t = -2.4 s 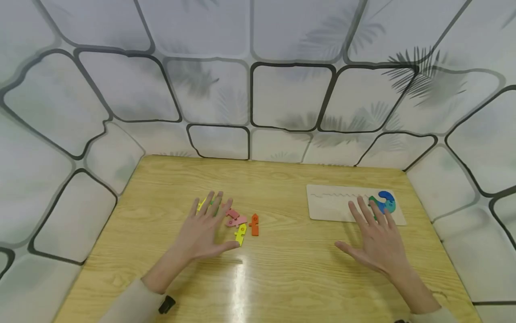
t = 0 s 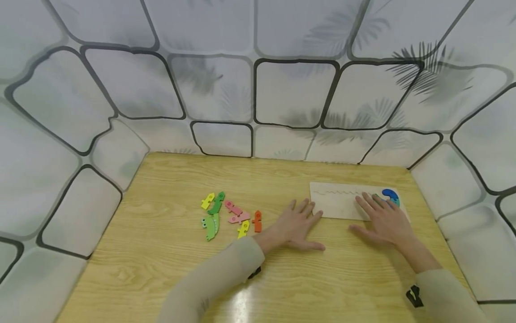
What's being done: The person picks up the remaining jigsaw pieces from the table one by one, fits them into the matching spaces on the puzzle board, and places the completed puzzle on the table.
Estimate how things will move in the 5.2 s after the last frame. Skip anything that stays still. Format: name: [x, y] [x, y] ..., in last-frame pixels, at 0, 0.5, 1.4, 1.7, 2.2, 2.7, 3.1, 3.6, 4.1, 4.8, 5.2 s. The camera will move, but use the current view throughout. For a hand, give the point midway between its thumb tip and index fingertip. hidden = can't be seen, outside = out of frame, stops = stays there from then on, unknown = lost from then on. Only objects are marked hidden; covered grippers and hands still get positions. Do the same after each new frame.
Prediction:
wooden puzzle board with blue and green tail pieces: [359, 202] [359, 201] [356, 201] [354, 202] [351, 203] [348, 204] [346, 205] [341, 206] [335, 207] [331, 208] [329, 208]

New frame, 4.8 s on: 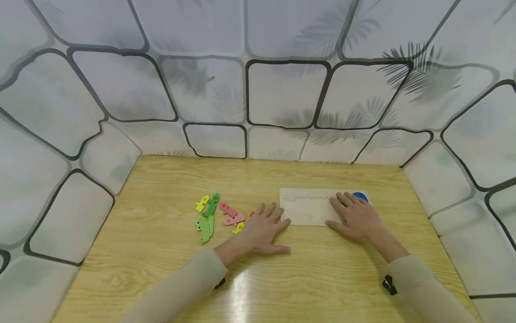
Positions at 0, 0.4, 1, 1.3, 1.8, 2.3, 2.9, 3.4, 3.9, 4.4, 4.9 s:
wooden puzzle board with blue and green tail pieces: [326, 207] [323, 208] [320, 209] [318, 209] stops

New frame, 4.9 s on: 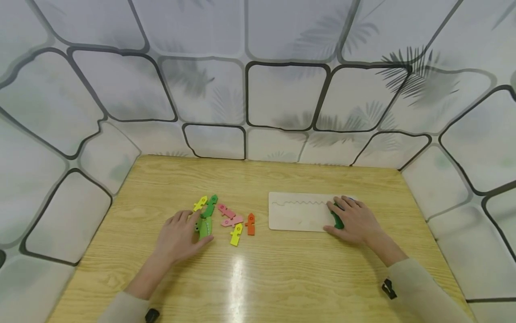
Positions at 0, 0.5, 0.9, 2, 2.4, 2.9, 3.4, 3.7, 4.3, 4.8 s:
left hand: [207, 222] [205, 226] [205, 226] [204, 234] stops

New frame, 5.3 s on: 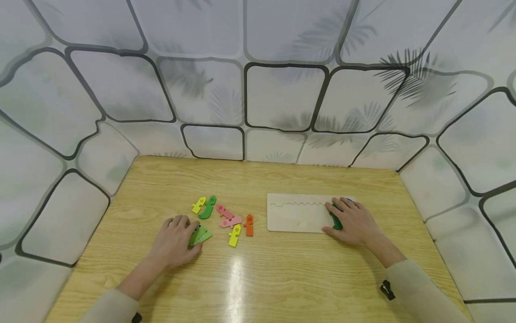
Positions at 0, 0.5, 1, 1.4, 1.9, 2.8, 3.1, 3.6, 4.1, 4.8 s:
light green crocodile head piece: [198, 236] [198, 236] [198, 236] [198, 235] [200, 233] [218, 227] [222, 226] [233, 222] [245, 220] [255, 218]
left hand: [200, 233] [200, 235] [199, 236] [199, 236] [201, 234] [220, 225] [227, 223] [235, 221] [248, 218] [258, 216]

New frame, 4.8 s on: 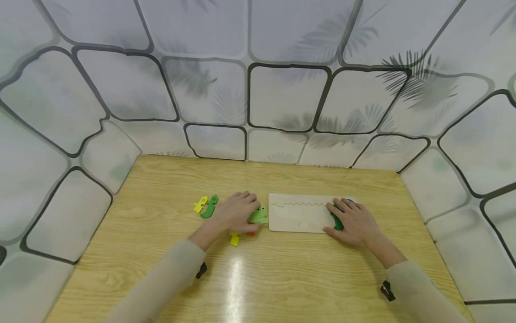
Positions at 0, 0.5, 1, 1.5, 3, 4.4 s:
light green crocodile head piece: [256, 217] [266, 217] [275, 217] [280, 216] [286, 213] [285, 212]
left hand: [260, 216] [268, 215] [277, 216] [282, 215] [289, 211] [287, 210]

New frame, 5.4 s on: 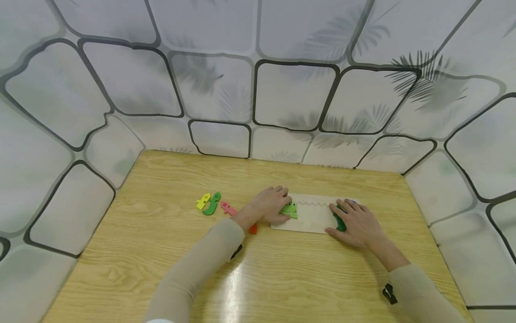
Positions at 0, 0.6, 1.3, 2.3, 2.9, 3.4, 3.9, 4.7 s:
left hand: [290, 209] [291, 209] [283, 206] [257, 206] [245, 205] [234, 205] [224, 203] [209, 203]

